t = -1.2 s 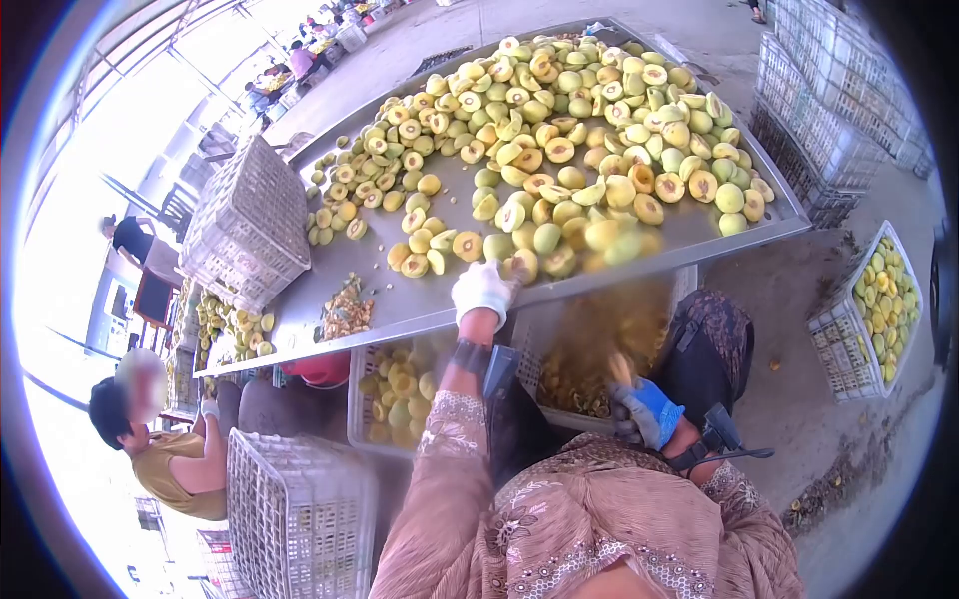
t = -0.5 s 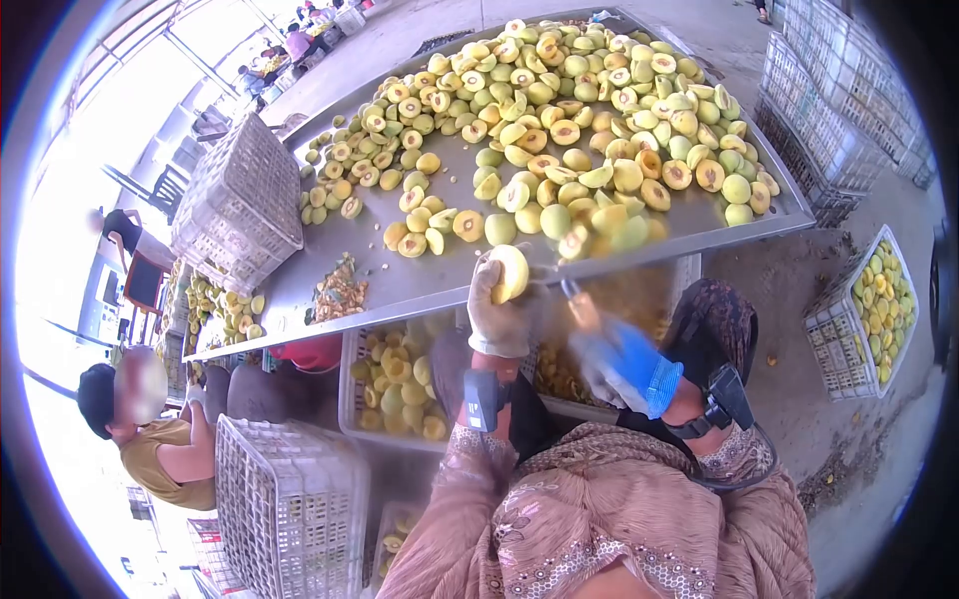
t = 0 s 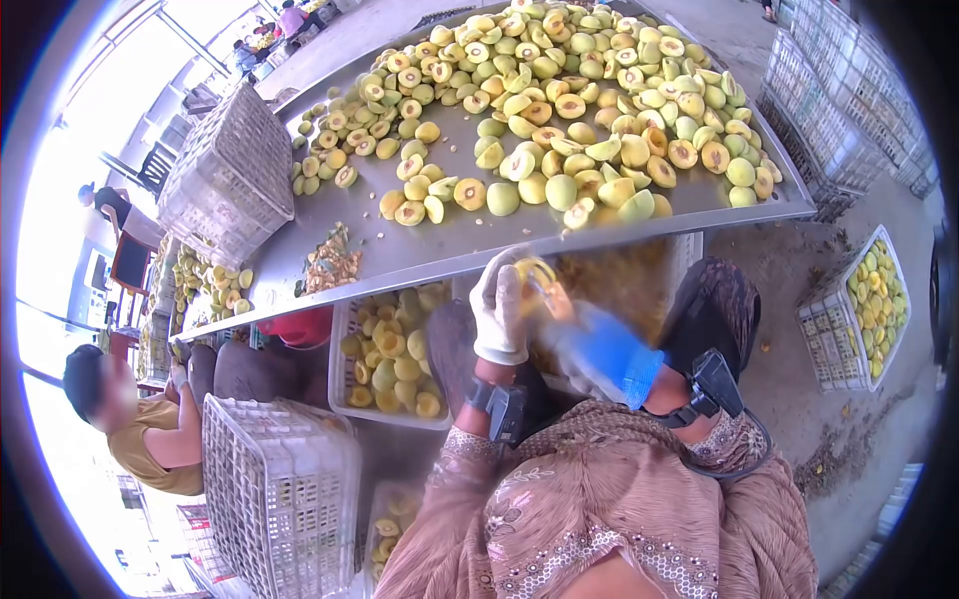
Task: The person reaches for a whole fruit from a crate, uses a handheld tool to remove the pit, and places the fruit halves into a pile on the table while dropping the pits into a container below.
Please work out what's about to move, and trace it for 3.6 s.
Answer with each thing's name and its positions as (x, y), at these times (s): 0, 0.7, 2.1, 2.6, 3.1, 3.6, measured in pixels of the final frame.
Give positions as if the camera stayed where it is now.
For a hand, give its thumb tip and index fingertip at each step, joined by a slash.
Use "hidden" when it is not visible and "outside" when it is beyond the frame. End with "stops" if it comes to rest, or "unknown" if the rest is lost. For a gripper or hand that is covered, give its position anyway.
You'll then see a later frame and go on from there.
wooden-handled pitting tool: (557, 299) (576, 334) (627, 303) (612, 321) (620, 320) (574, 295)
yellow peach half: (530, 280) (558, 308) (549, 295) hidden hidden hidden
green-skinned peach half: (502, 198) (502, 198) (502, 198) (502, 198) (503, 197) (511, 252)
left hand: (508, 265)/(524, 250) (540, 278)/(554, 283) (523, 264)/(549, 269) (413, 257)/(382, 234) (511, 206)/(496, 185) (468, 225)/(521, 228)
right hand: (547, 329)/(547, 329) (569, 363)/(576, 344) (636, 321)/(631, 342) (612, 331)/(607, 350) (617, 332)/(615, 348) (570, 323)/(578, 321)

